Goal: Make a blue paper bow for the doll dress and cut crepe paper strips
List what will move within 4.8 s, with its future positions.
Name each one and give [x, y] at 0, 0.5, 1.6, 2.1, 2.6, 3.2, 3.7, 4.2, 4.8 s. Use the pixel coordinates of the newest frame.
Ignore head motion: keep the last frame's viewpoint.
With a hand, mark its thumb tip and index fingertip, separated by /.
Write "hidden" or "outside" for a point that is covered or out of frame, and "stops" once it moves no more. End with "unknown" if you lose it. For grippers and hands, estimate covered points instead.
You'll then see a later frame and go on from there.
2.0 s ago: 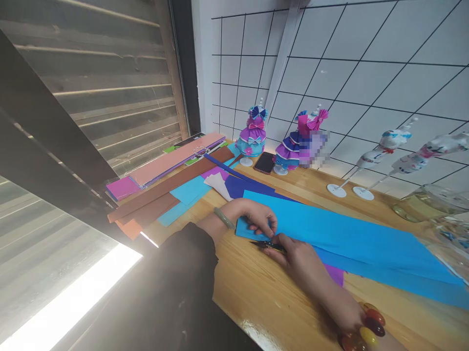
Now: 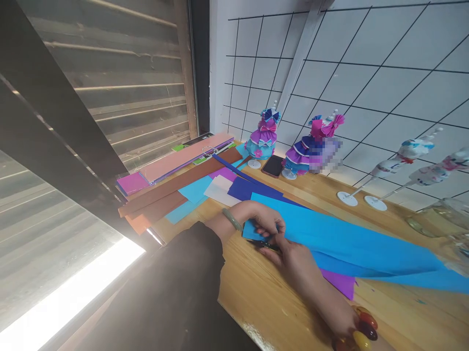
black and yellow thread snips: [267, 245] [264, 245] [257, 243] [253, 244] [326, 300] [378, 336] stops
large turquoise crepe paper sheet: [346, 240] [346, 242] [330, 240] [329, 239] [343, 240] [339, 238] [341, 238] [354, 239] [357, 241]
turquoise crepe paper strip: [333, 263] [332, 263] [321, 266] [320, 265] [340, 267] [325, 259] [328, 259] [336, 261] [345, 265]
left hand: [275, 239]/[279, 243] [278, 241]/[280, 242] [285, 243]/[279, 243] [283, 243]/[279, 243] [285, 242]/[277, 239] [302, 235]/[299, 224] [306, 244]/[301, 240] [324, 237]/[317, 245] [303, 234]/[300, 233]
right hand: [263, 249]/[269, 245] [261, 249]/[267, 243] [253, 248]/[263, 243] [251, 248]/[260, 246] [329, 308]/[326, 295] [416, 286]/[408, 282] [394, 279]/[394, 258] [388, 283]/[384, 260] [422, 287]/[409, 285]

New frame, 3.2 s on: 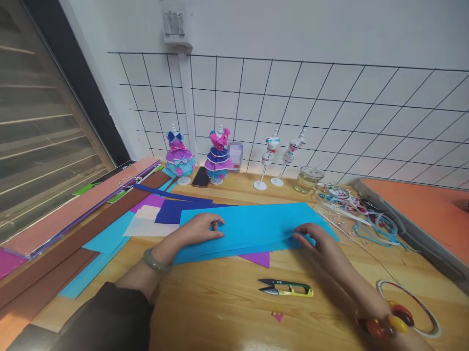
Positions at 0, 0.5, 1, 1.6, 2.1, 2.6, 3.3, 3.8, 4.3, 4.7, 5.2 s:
large turquoise crepe paper sheet: [251, 224] [253, 224] [257, 222] [258, 223] [259, 227] [257, 231] [261, 234] [260, 231] [266, 230] [264, 229] [268, 226]
turquoise crepe paper strip: [245, 248] [250, 245] [253, 245] [259, 245] [264, 260] [263, 266] stops
left hand: [225, 236]/[225, 226] [231, 242]/[228, 240] [235, 231]/[236, 239] [219, 236]/[221, 235] [198, 253]/[194, 248] [187, 255]/[185, 245] [179, 267]/[179, 252] [179, 270]/[179, 254] [209, 225]/[209, 211] [214, 224]/[215, 209] [203, 218]/[210, 220]
right hand: [295, 237]/[294, 236] [287, 238]/[284, 222] [284, 243]/[277, 228] [297, 237]/[293, 238] [307, 246]/[299, 239] [304, 253]/[297, 247] unknown

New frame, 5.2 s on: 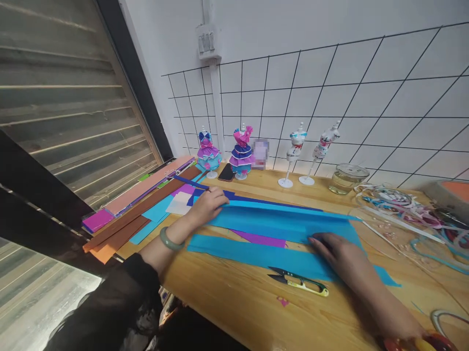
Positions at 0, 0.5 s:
large turquoise crepe paper sheet: [282, 218] [270, 230]
left hand: [221, 203]/[227, 206] [224, 229]/[224, 218]

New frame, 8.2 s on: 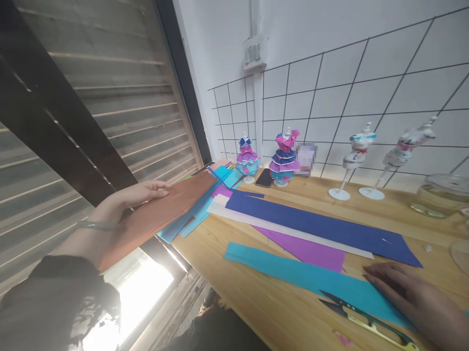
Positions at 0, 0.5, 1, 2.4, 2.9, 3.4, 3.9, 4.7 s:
brown crepe paper sheet: [166, 213] [204, 218] [334, 260] [312, 245] [313, 248] [318, 225] [336, 267] [329, 270]
left hand: [171, 194]/[177, 191] [180, 193]/[190, 194] [292, 217]/[303, 223] [281, 260]/[273, 251] [265, 219]/[266, 223] [255, 194]/[266, 192] [245, 245]/[258, 242] [252, 251]/[257, 254]

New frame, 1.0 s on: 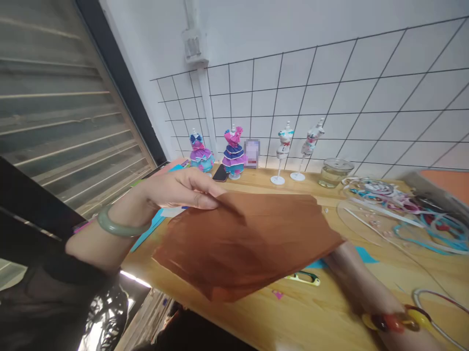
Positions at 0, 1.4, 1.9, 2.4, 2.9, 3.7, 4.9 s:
brown crepe paper sheet: [249, 239] [256, 228] [258, 230] [260, 209] [272, 241] [268, 245] [251, 219]
left hand: [216, 209]/[229, 212] [232, 248]/[225, 242] [218, 214]/[220, 217] [205, 191]/[216, 187] [197, 244]/[209, 237] [206, 248]/[211, 249] [213, 222]/[210, 227]

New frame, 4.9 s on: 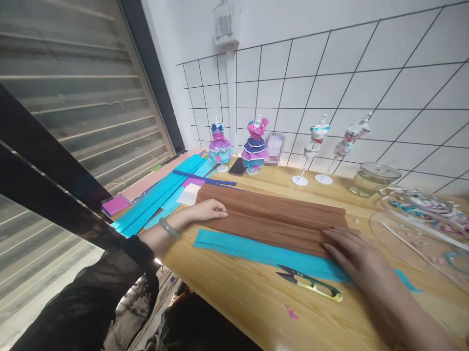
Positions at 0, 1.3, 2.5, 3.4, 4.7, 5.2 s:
brown crepe paper sheet: [267, 218] [269, 220] [270, 219] [267, 223] [271, 243] [271, 243]
left hand: [228, 215]/[224, 219] [238, 234]/[240, 219] [230, 207]/[233, 209] [222, 226]/[236, 226] [186, 224]/[187, 226] [213, 257]/[223, 236]
right hand: [327, 248]/[321, 234] [312, 254]/[309, 238] [327, 244]/[323, 239] [316, 260]/[311, 252] [351, 277]/[336, 271] [340, 277]/[335, 271]

